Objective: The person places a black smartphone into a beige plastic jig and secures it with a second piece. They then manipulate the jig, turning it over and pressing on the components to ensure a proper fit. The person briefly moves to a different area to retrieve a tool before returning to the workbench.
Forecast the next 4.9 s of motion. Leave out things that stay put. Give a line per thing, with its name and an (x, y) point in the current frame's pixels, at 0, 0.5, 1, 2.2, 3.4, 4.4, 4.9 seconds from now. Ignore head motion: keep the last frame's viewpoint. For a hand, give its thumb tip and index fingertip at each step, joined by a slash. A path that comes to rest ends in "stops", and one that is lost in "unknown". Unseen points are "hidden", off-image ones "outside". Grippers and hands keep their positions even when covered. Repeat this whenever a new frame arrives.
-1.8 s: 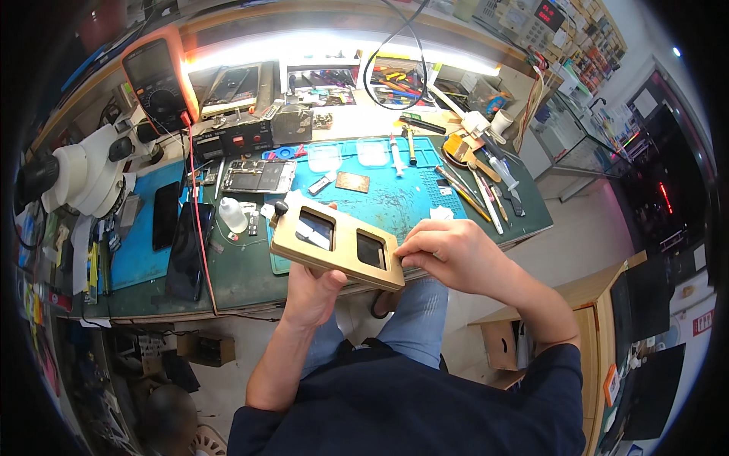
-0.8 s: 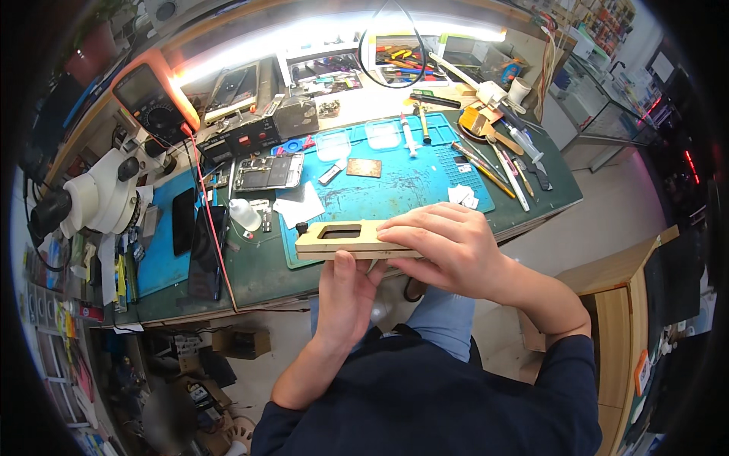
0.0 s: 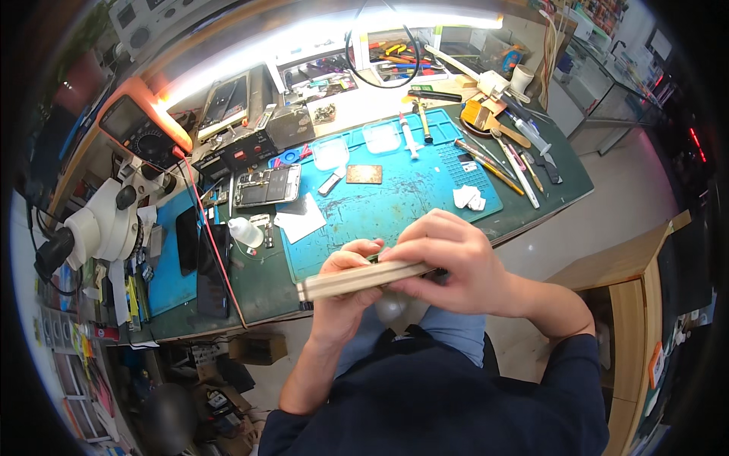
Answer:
beige jig with black phone inside: (367, 277) (363, 288) (359, 289) (334, 260) (402, 292) (372, 220) (388, 212)
left hand: (382, 288)/(367, 259) (362, 283)/(361, 271) (368, 293)/(357, 262) (327, 295)/(329, 217) (416, 319)/(411, 264) (358, 340)/(368, 324) (359, 318)/(359, 313)
right hand: (402, 281)/(394, 256) (403, 295)/(388, 272) (401, 291)/(391, 265) (421, 284)/(410, 273) (387, 251)/(371, 244) (396, 247)/(374, 192) (423, 196)/(384, 207)

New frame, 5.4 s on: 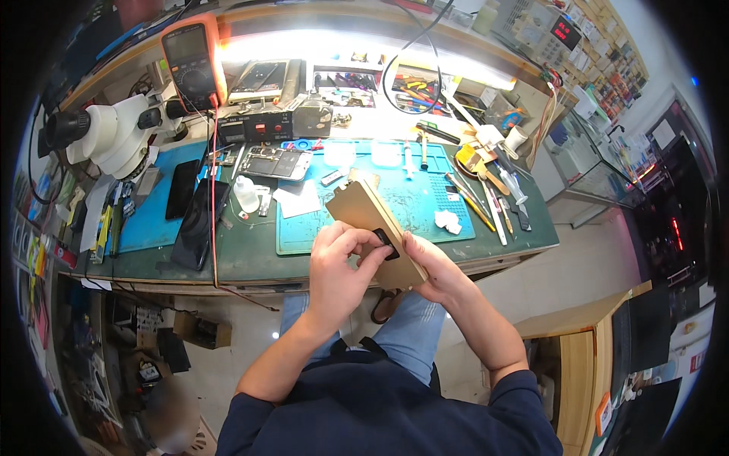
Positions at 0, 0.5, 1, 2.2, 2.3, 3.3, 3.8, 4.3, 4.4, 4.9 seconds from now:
beige jig with black phone inside: (377, 231) (366, 212) (359, 218) (372, 230) (367, 222) (222, 311) (284, 284) (303, 253) (308, 253) (334, 250)
left hand: (381, 249)/(372, 244) (312, 292)/(307, 283) (353, 313)/(387, 309) (332, 249)/(339, 183) (334, 250)/(343, 183) (222, 344)/(228, 280) (283, 314)/(284, 255) (310, 290)/(264, 224) (308, 288)/(267, 224) (334, 301)/(298, 220)
right hand: (409, 232)/(375, 233) (371, 244)/(374, 190) (369, 355)/(364, 318) (390, 257)/(386, 200) (393, 255)/(385, 200) (255, 349)/(237, 282) (308, 331)/(308, 265) (328, 307)/(328, 265) (330, 304)/(327, 270) (350, 268)/(336, 265)

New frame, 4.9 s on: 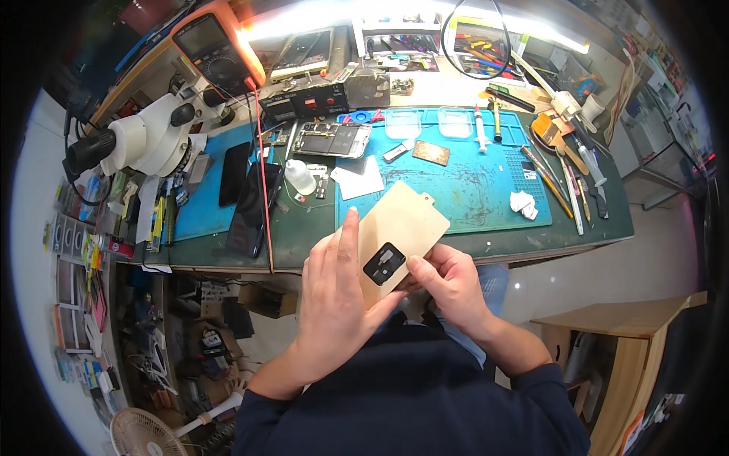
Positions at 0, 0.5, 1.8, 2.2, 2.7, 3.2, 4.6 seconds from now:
beige jig with black phone inside: (395, 239) (364, 254) (445, 204) stops
crumpled white wipe: (523, 204) (523, 204) (523, 204) (532, 174) hidden hidden hidden
small translucent dropper bottle: (300, 177) (300, 177) (300, 177) (300, 177) (236, 187) (196, 211) (196, 211)
left hand: (393, 294)/(352, 212) (376, 300)/(344, 222) (432, 233)/(483, 245) (296, 230)/(274, 200) (254, 193)/(207, 163) (207, 209)/(160, 196) (246, 220)/(262, 193)
right hand: (412, 261)/(398, 254) (381, 308)/(390, 235) (437, 284)/(442, 242) (548, 190)/(547, 176) (568, 202)/(567, 184) (558, 203)/(557, 187) (550, 221)/(547, 202)

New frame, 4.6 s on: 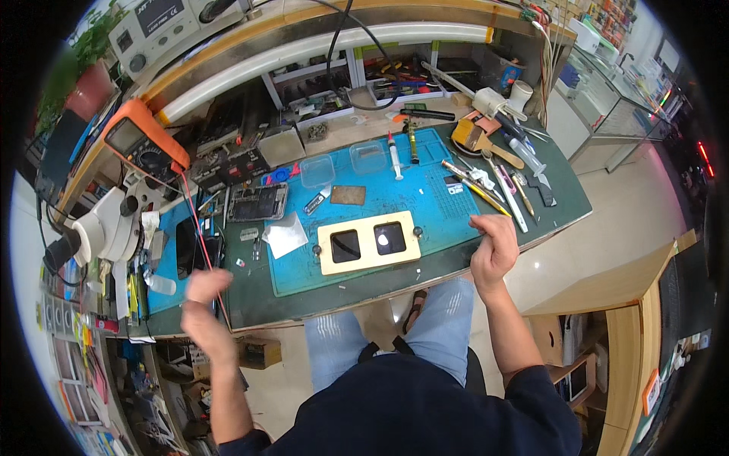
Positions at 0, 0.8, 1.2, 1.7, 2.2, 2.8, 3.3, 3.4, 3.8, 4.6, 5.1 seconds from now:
disassembled silver phone: (257, 203) (259, 199) (254, 102) (234, 115) hidden hidden hidden hidden hidden hidden hidden
left hand: (197, 291)/(207, 265) (272, 292)/(245, 281) (276, 294)/(248, 281) (278, 295)/(248, 279) (283, 296)/(275, 277) (280, 370)/(282, 351) (296, 352)/(292, 332) (267, 336)/(259, 320) (189, 342)/(188, 329) (174, 171)/(179, 171) (144, 310)/(166, 298)
right hand: (487, 231)/(477, 215) (279, 215)/(268, 170) (261, 119)/(285, 85) (234, 124)/(249, 82) (267, 169)/(247, 164) (394, 346)/(379, 339) (453, 286)/(440, 281) (410, 299)/(392, 295) (274, 361)/(270, 360) (234, 395)/(234, 382) (155, 344)/(150, 334)

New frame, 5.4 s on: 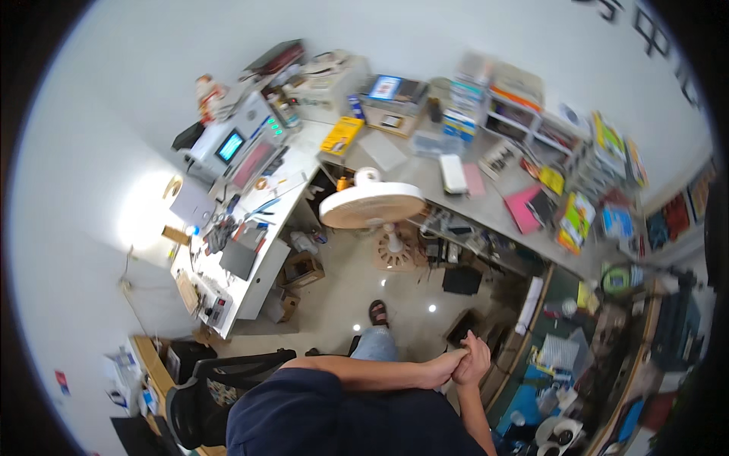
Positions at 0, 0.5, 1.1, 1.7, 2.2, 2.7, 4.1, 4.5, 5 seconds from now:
black rectangular mat: (237, 259) (237, 259) (237, 259) (237, 259) (237, 259) (237, 259) (245, 261) (253, 273) (243, 279)
left hand: (468, 352)/(478, 358) (299, 252)/(303, 245) (249, 274)/(250, 275) (193, 169)/(200, 171) (200, 153)/(202, 155) (225, 217)/(221, 218) (248, 272)/(237, 276) (256, 287)/(242, 283) (244, 288)/(234, 290)
right hand: (470, 350)/(469, 337) (310, 188)/(304, 179) (277, 166)/(285, 155) (294, 149)/(299, 148) (311, 151)/(318, 149) (325, 125)/(322, 115) (347, 65)/(348, 65) (327, 58)/(336, 54) (321, 221)/(325, 220)

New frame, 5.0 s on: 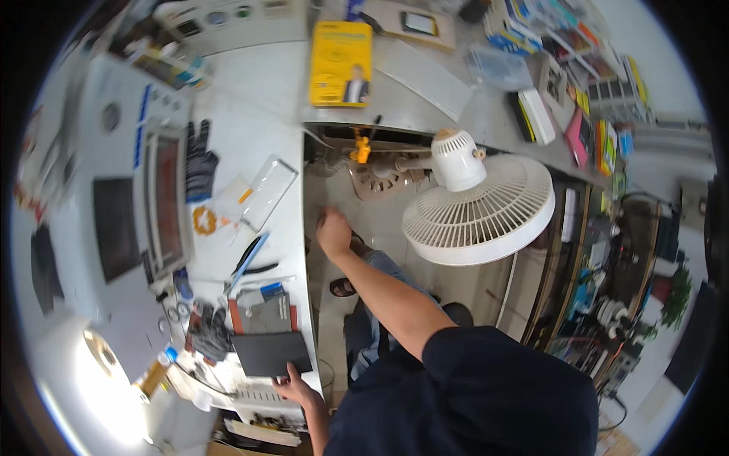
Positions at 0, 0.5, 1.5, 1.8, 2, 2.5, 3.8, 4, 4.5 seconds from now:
black rectangular mat: (272, 353) (279, 375) (298, 355) (278, 260) (281, 251) (339, 163) hidden hidden hidden
clear laminating machine door: (169, 201) (169, 201) (169, 201) (169, 201) (169, 201) (169, 198) (231, 262) (231, 249) (205, 186)
left hand: (289, 365)/(274, 371) (306, 389)/(287, 392) (319, 350)/(292, 351) (291, 292)/(256, 283) (282, 282)/(255, 262) (186, 117)/(192, 113) (329, 263)/(319, 256) (328, 253)/(315, 245) (309, 191)/(270, 179)
right hand: (321, 217)/(322, 209) (297, 184)/(295, 173) (313, 178)/(314, 174) (340, 239)/(333, 237) (317, 252)/(308, 234) (375, 190)/(373, 152) (177, 171)/(178, 170) (178, 161)/(178, 157) (259, 113)/(252, 104)

